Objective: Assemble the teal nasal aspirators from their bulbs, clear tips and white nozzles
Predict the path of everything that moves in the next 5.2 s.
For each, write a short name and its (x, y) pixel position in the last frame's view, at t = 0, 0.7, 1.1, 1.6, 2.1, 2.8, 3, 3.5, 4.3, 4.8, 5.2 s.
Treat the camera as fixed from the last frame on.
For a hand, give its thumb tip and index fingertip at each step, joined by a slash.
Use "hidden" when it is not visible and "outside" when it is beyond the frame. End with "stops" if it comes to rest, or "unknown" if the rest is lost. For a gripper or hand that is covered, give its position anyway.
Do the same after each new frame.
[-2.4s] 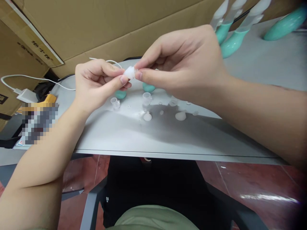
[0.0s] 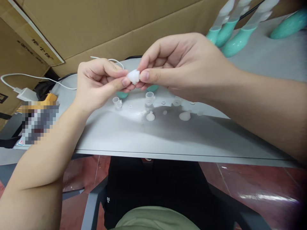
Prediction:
white nozzle: (133, 77) (134, 82) (133, 85) (114, 101) (117, 118) stops
clear plastic tip: (118, 103) (118, 103) (118, 103) (118, 103) (118, 103) (116, 102) (116, 97) (123, 68) (129, 69) (130, 70) (131, 75)
left hand: (122, 82)/(121, 80) (134, 95)/(125, 84) (129, 101)/(123, 86) (166, 98)/(157, 87) (122, 106)/(114, 103) (116, 108)/(118, 108) (122, 106)/(120, 103) (136, 77)/(131, 42) (142, 76)/(135, 69) (136, 80)/(130, 80) (137, 79)/(135, 79)
right hand: (130, 80)/(141, 72) (128, 93)/(149, 79) (128, 84)/(142, 80) (126, 99)/(133, 104) (124, 105)/(137, 109) (134, 102)/(142, 109) (132, 87)/(131, 92) (129, 68)/(139, 73) (131, 71)/(135, 73) (133, 72)/(136, 82) (132, 77)/(140, 74)

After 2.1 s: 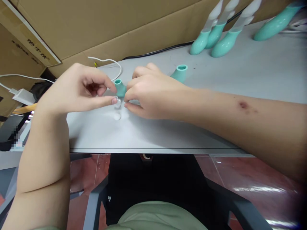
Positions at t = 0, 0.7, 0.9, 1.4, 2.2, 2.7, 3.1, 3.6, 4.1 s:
clear plastic tip: (118, 103) (115, 101) (115, 96) (121, 68) (128, 69) (129, 70) (130, 74) (131, 81) (132, 82)
left hand: (122, 104)/(113, 101) (115, 107)/(117, 107) (121, 104)/(119, 102) (134, 76)/(129, 43) (141, 75)/(133, 68) (135, 80)/(128, 79) (136, 78)/(133, 78) (135, 84)/(135, 79) (142, 87)/(139, 80)
right hand: (123, 104)/(135, 107) (132, 101)/(140, 108) (130, 86)/(130, 91) (128, 68)/(138, 72) (130, 71)/(134, 72) (131, 72)/(135, 81) (131, 76)/(138, 73) (132, 84)/(127, 80) (136, 80)/(131, 82)

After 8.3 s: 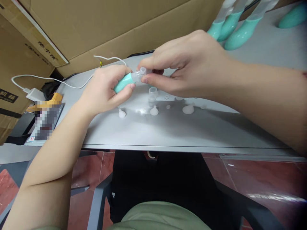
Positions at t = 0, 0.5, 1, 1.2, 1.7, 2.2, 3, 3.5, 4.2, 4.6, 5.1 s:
white nozzle: (122, 113) (122, 113) (122, 113) (122, 113) (122, 113) (127, 100) (143, 62) (141, 67) (141, 76) (141, 79) (141, 81)
clear plastic tip: (140, 75) (139, 79) (139, 80) (138, 80) (138, 81) (127, 71) (131, 72) (131, 73) (134, 79) (134, 82) (135, 84)
small teal bulb: (124, 83) (124, 85) (125, 85) (124, 85) (124, 86) (117, 79) (118, 80) (117, 81) (120, 86) (121, 88) (123, 89)
left hand: (137, 84)/(124, 88) (135, 88)/(130, 85) (134, 88)/(131, 88) (133, 89)/(131, 89) (135, 88)/(126, 90) (131, 76)/(122, 81) (137, 75)/(130, 82) (138, 77)/(130, 82) (133, 83)/(130, 79) (134, 84)/(130, 83) (131, 87)/(130, 83)

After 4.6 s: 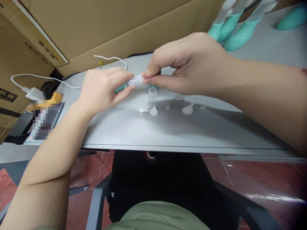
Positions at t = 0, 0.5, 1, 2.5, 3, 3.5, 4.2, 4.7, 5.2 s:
white nozzle: (140, 79) (140, 81) (129, 57) (144, 89) (108, 61) (110, 60) stops
clear plastic tip: (133, 82) (134, 84) (125, 69) (135, 89) (112, 71) (114, 68) stops
small teal bulb: (121, 88) (122, 89) (123, 85) (124, 89) (116, 81) stops
white nozzle: (153, 111) (153, 111) (153, 111) (153, 111) (153, 111) (153, 111) (147, 89) (150, 82) (151, 80)
small translucent valve: (168, 107) (168, 107) (168, 107) hidden hidden hidden (167, 81) (162, 78) (159, 77)
left hand: (133, 84)/(130, 83) (130, 87)/(130, 83) (130, 69)/(128, 73) (126, 93)/(128, 88) (113, 81)/(109, 75) (141, 96)/(140, 72) (156, 92)/(141, 91) (150, 86)/(139, 86) (149, 80)/(141, 84)
right hand: (142, 79)/(144, 82) (137, 85)/(147, 87) (144, 67)/(131, 50) (165, 102)/(170, 111) (157, 104)/(171, 108) (166, 97)/(164, 102) (167, 79)/(165, 82) (158, 79)/(161, 80) (156, 77)/(157, 81)

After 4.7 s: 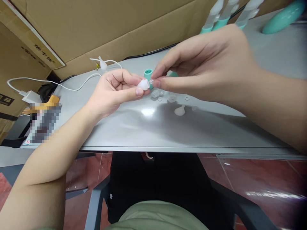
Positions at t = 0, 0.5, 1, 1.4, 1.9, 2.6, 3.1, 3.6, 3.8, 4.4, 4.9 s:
white nozzle: (143, 85) (143, 83) (145, 87) (146, 91) (146, 94) (145, 98) (142, 88) (142, 86) (142, 87) (145, 91) (144, 95)
left hand: (144, 88)/(133, 89) (143, 83)/(135, 87) (145, 86)/(135, 89) (150, 89)/(134, 92) (144, 108)/(140, 96) (145, 112)/(140, 103) (138, 107)/(130, 91) (139, 104)/(131, 89) (142, 104)/(133, 92) (145, 107)/(138, 94) (145, 111)/(135, 99)
right hand: (149, 83)/(152, 84) (147, 80)/(148, 84) (147, 88)/(151, 90) (144, 96)/(154, 86) (139, 95)/(147, 91) (141, 98)/(149, 97) (133, 89)/(145, 89) (144, 82)/(146, 88) (145, 83)/(146, 87) (132, 94)/(151, 92) (142, 94)/(150, 96)

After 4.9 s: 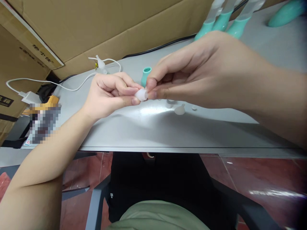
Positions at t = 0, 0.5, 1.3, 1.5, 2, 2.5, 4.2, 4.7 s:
white nozzle: (141, 95) (142, 101) (140, 88) (140, 87) (139, 88) (142, 93) (139, 99) (145, 105)
left hand: (142, 112)/(133, 99) (141, 116)/(133, 105) (139, 100)/(133, 92) (140, 99)/(133, 93) (136, 100)/(132, 94) (144, 102)/(133, 98) (134, 104)/(141, 103) (145, 96)/(151, 91)
right hand: (139, 94)/(148, 95) (136, 103)/(147, 101) (139, 86)/(148, 91) (140, 86)/(147, 91) (140, 87)/(145, 89) (141, 92)/(148, 95) (163, 75)/(162, 82) unknown

